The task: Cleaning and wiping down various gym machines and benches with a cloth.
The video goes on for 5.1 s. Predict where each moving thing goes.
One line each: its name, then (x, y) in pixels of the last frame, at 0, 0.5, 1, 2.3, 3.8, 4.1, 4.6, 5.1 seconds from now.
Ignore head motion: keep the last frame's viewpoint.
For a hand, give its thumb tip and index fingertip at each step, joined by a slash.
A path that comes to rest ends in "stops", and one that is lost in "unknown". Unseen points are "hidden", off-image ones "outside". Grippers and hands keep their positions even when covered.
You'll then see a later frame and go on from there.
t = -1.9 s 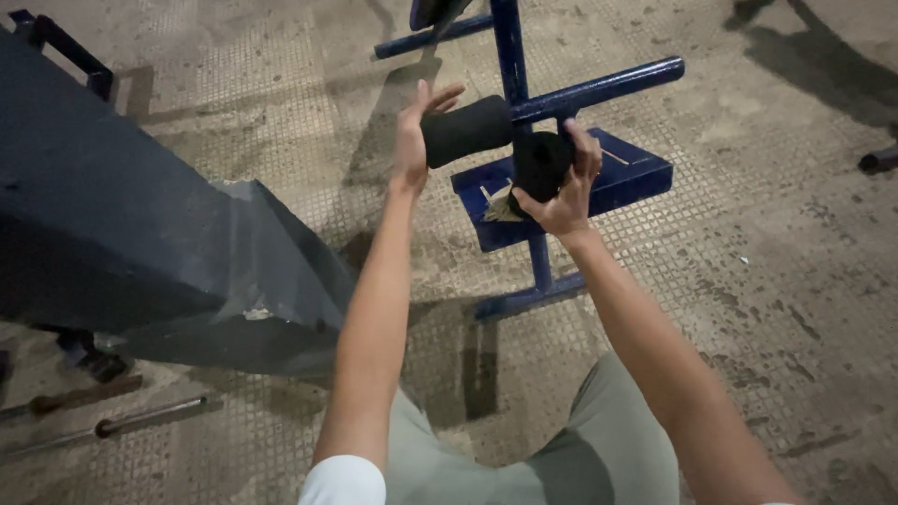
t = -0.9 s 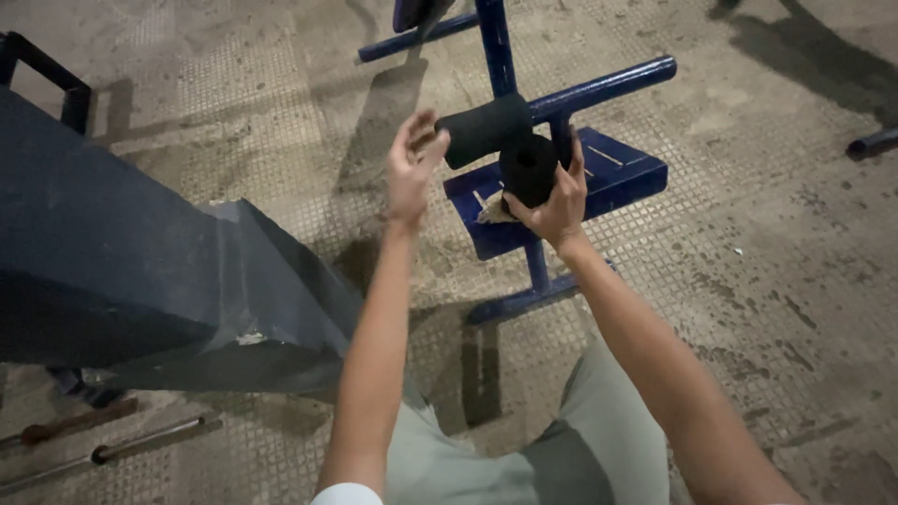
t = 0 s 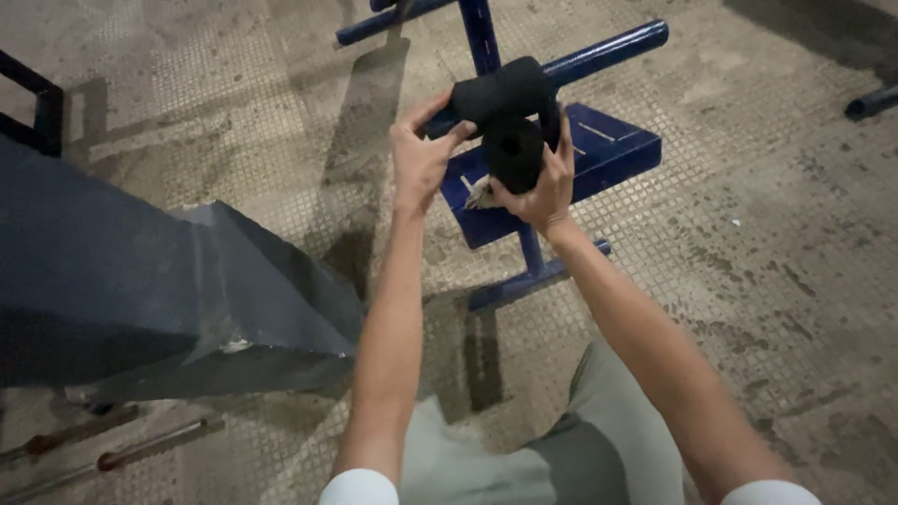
black foam roller pad: (512, 153) (528, 143) (545, 141) (627, 123) outside (715, 7) outside outside
beige cleaning cloth: (478, 195) (478, 195) (488, 171) (513, 35) (543, 28) (543, 29) (547, 22) (546, 21)
left hand: (472, 128)/(453, 95) (493, 138)/(462, 81) (499, 179)/(500, 151) (535, 53)/(506, 45) (558, 20)/(527, 30) (559, 19)/(525, 23) stops
right hand: (492, 175)/(519, 122) (502, 168)/(533, 118) (518, 157)/(548, 126) (592, 137)/(609, 131) outside outside outside outside

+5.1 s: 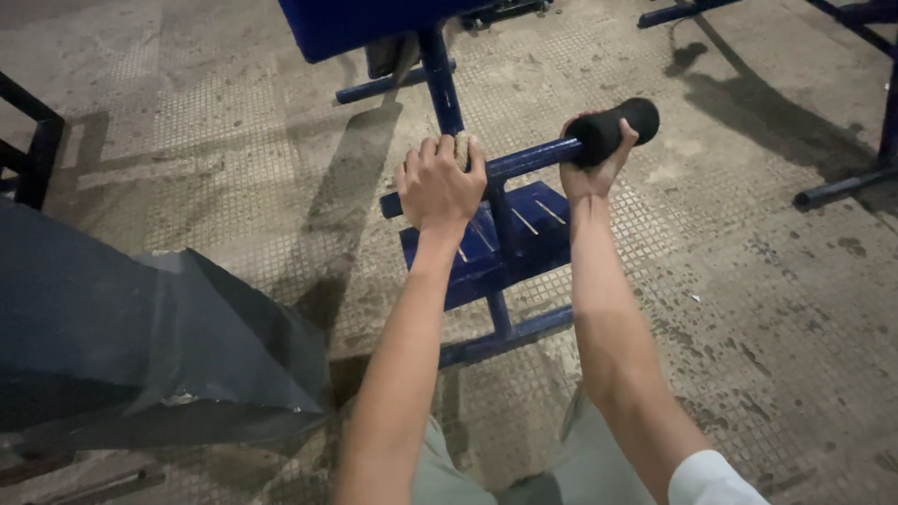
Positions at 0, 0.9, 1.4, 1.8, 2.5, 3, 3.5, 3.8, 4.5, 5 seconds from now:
black foam roller pad: (613, 130) (616, 132) (611, 132) (608, 133) (606, 131) (605, 129) (598, 130) (602, 126) (601, 135) (594, 127)
right hand: (628, 119)/(609, 112) (615, 116)/(600, 116) (611, 124)/(597, 115) (588, 110)/(584, 118) (595, 115)/(587, 116) (601, 126)/(589, 112) (585, 118)/(578, 118) (602, 124)/(582, 107) (607, 110)/(595, 122) (663, 103)/(609, 95)

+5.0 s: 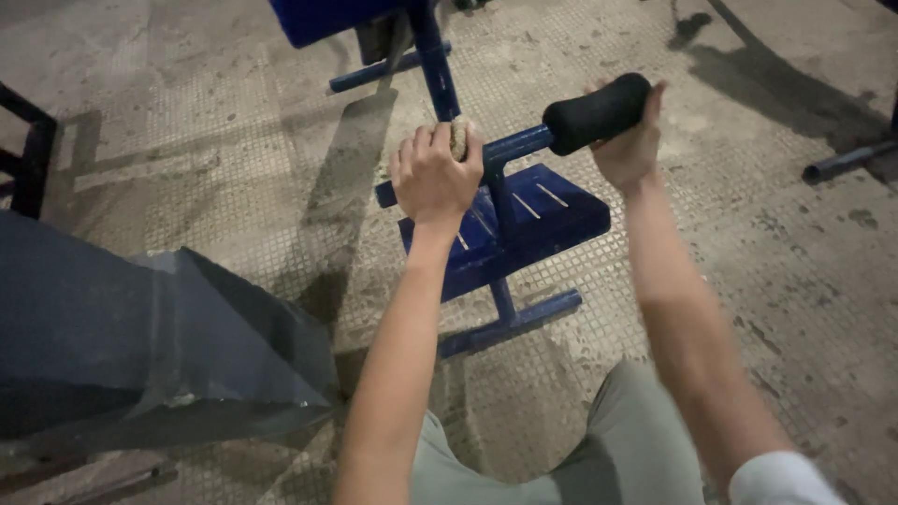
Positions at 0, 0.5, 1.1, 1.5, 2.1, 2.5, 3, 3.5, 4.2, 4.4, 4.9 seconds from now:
black foam roller pad: (598, 114) (595, 131) (591, 120) (576, 129) (577, 124) (567, 135) (557, 132) (562, 131) (555, 130) stops
right hand: (670, 86)/(613, 79) (635, 52)/(583, 88) (659, 63)/(616, 71) (620, 68)/(561, 91) (614, 64)/(580, 78) (582, 73)/(547, 95) (593, 77)/(573, 90) (627, 118)/(588, 98) (618, 116)/(582, 100) (616, 129)/(579, 88) (565, 96)/(553, 107)

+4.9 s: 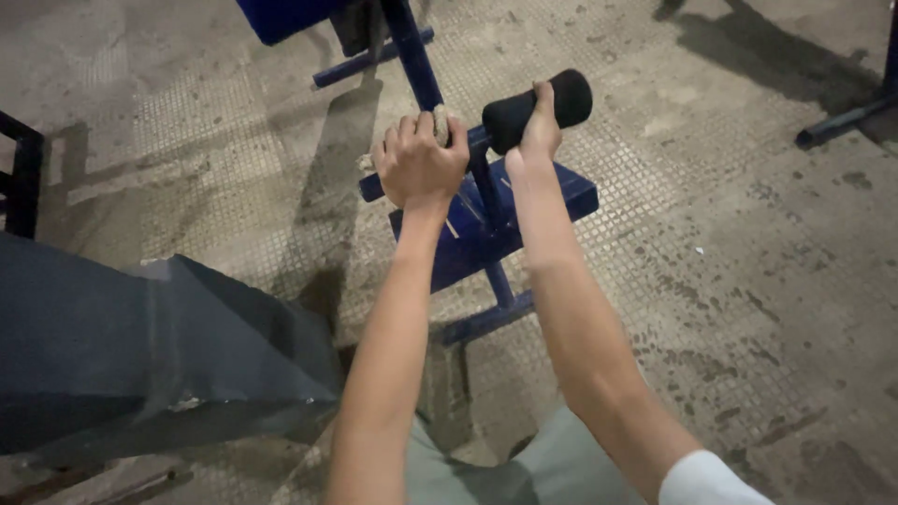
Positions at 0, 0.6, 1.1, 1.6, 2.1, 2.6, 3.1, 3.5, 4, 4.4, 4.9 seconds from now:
beige cleaning cloth: (436, 125) (432, 127) (433, 128) (432, 133) (439, 136) (432, 130) (474, 197) (498, 240) (520, 282) (531, 268) (465, 257)
left hand: (447, 117)/(431, 125) (443, 116)/(427, 126) (441, 118)/(424, 130) (443, 121)/(428, 131) (444, 125)/(427, 130) (444, 123)/(425, 121) (476, 204)/(471, 193) (453, 250)/(451, 231) (515, 276)/(501, 248) (520, 293)/(508, 239) (424, 249)/(422, 260)
right hand: (544, 81)/(533, 93) (502, 136)/(487, 93) (503, 151)/(489, 112) (593, 76)/(562, 74) (607, 110)/(568, 92) (594, 99)/(583, 95) (487, 239)/(496, 169) (510, 227)/(526, 226) (528, 233)/(538, 240) (538, 254)/(531, 236) (485, 230)/(502, 203)

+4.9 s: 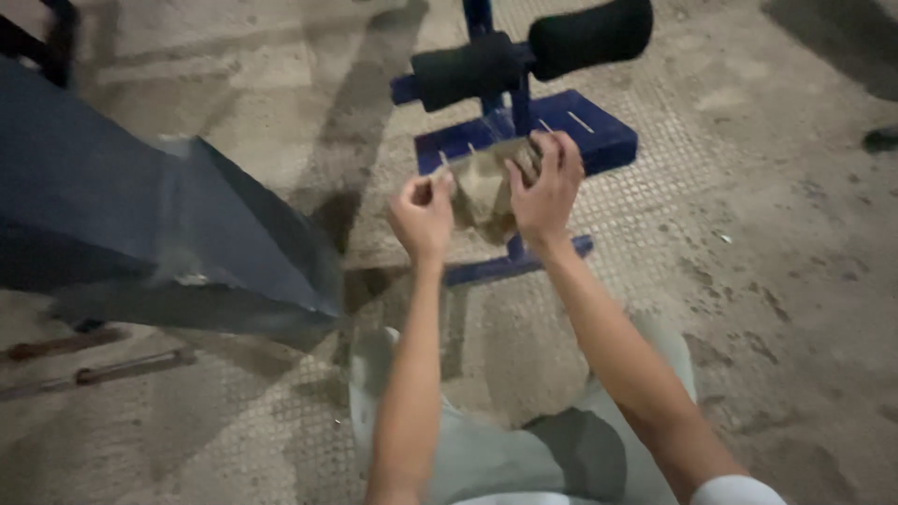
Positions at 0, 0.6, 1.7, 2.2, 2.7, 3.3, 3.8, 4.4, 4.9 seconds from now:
beige cleaning cloth: (487, 187) (489, 187) (622, 155) (588, 145) (547, 31) (535, 12) (548, 44) (562, 47) (628, 34)
left hand: (446, 172)/(442, 184) (514, 201)/(494, 155) (455, 150)/(453, 144) (456, 150)/(451, 148) (446, 153)/(443, 153) (447, 153)/(442, 150) (513, 119)/(505, 100) (519, 53)/(492, 27) (518, 61)/(491, 26)
right hand: (512, 161)/(536, 134) (476, 205)/(483, 169) (604, 152)/(646, 131) (587, 154)/(630, 141) (536, 27)/outside (526, 13)/outside (538, 50)/(558, 15) (559, 55)/(565, 15) (606, 51)/(631, 0)

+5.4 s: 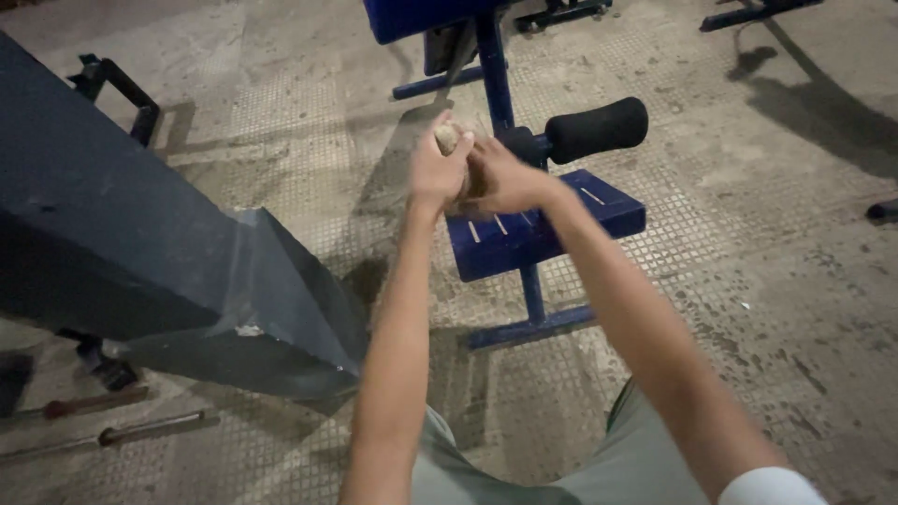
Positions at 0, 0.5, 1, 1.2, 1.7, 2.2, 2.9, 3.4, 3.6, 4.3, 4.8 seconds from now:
beige cleaning cloth: (452, 147) (461, 176) (513, 151) (500, 168) (488, 242) (486, 249) (536, 230) (552, 239) (511, 259) (562, 243) (533, 186)
left hand: (468, 132)/(447, 109) (530, 169)/(507, 125) (520, 160)/(505, 125) (510, 110)/(494, 125) (479, 229)/(488, 225) (478, 238)/(487, 224) (460, 231)/(462, 219) (464, 226)/(469, 204) (459, 235)/(470, 204) (484, 222)/(478, 210) (498, 223)/(498, 216)
right hand: (460, 208)/(452, 136) (538, 92)/(527, 86) (541, 97)/(541, 95) (542, 95)/(544, 93) (538, 98)/(541, 89) (500, 237)/(509, 211) (494, 259)/(502, 230) (521, 260)/(529, 245) (483, 284)/(482, 265) (537, 272)/(539, 247) (529, 197)/(554, 168)

